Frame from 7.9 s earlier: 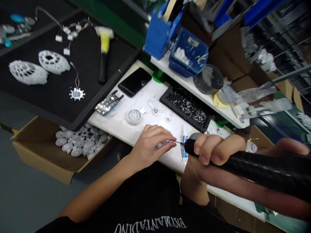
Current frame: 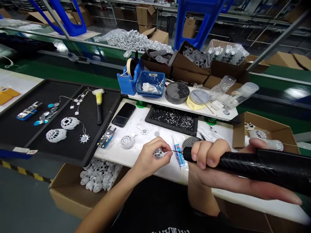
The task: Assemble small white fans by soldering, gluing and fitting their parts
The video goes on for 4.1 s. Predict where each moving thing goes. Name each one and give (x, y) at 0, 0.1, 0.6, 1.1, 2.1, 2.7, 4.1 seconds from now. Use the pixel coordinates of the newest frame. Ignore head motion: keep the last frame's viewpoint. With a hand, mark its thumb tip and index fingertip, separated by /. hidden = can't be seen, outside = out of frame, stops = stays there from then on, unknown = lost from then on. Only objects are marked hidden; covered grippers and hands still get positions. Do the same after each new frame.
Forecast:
black electric screwdriver: (253, 165) (252, 165) (310, 197) (287, 170) (244, 170) stops
round white fan body: (159, 155) (159, 155) (155, 154) (155, 154) (156, 156) (154, 163) (158, 158)
white lattice fan cover with centre hole: (159, 152) (159, 152) (155, 149) (155, 149) (156, 152) (158, 157) (174, 148)
left hand: (170, 152)/(171, 153) (171, 152)/(171, 154) (147, 79)/(144, 80) (151, 150)/(147, 155) (137, 153)/(139, 141) (154, 166)/(153, 151) (159, 166)/(154, 150)
right hand: (300, 200)/(246, 137) outside/(264, 148) unknown

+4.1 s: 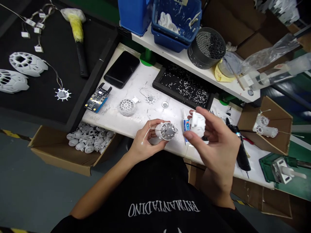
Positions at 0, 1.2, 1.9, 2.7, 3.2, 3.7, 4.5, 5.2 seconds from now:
round white fan body: (165, 131) (130, 138) (165, 132) (160, 131) stops
white lattice fan cover with centre hole: (198, 124) (143, 115) (136, 110) stops
white star-shaped insert with wire: hidden (130, 137) (168, 130) (163, 129) stops
left hand: (168, 141)/(165, 123) (134, 143)/(121, 125) (155, 138)/(153, 130) (129, 79)/(119, 56) (128, 78)/(115, 47) (129, 78)/(115, 46) (131, 77)/(120, 46) (131, 78)/(122, 45)
right hand: (183, 131)/(198, 108) (138, 122)/(148, 107) (159, 136)/(169, 125) (160, 138)/(169, 123) (161, 138)/(168, 121) (163, 137)/(169, 123) (168, 137)/(172, 126) (170, 132)/(169, 130)

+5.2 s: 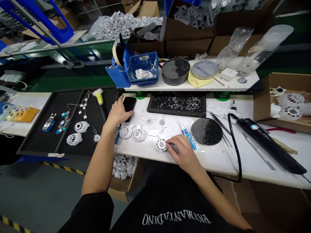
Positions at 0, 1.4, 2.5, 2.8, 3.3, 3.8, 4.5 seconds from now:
left hand: (133, 113)/(122, 96) (133, 113)/(124, 99) (156, 148)/(158, 148) stops

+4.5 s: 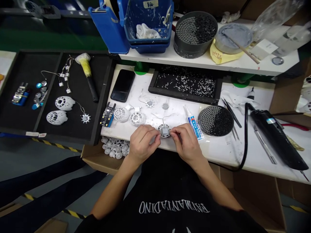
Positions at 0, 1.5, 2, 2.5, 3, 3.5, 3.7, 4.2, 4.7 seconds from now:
white star-shaped insert with wire: (164, 130) hidden (176, 115) stops

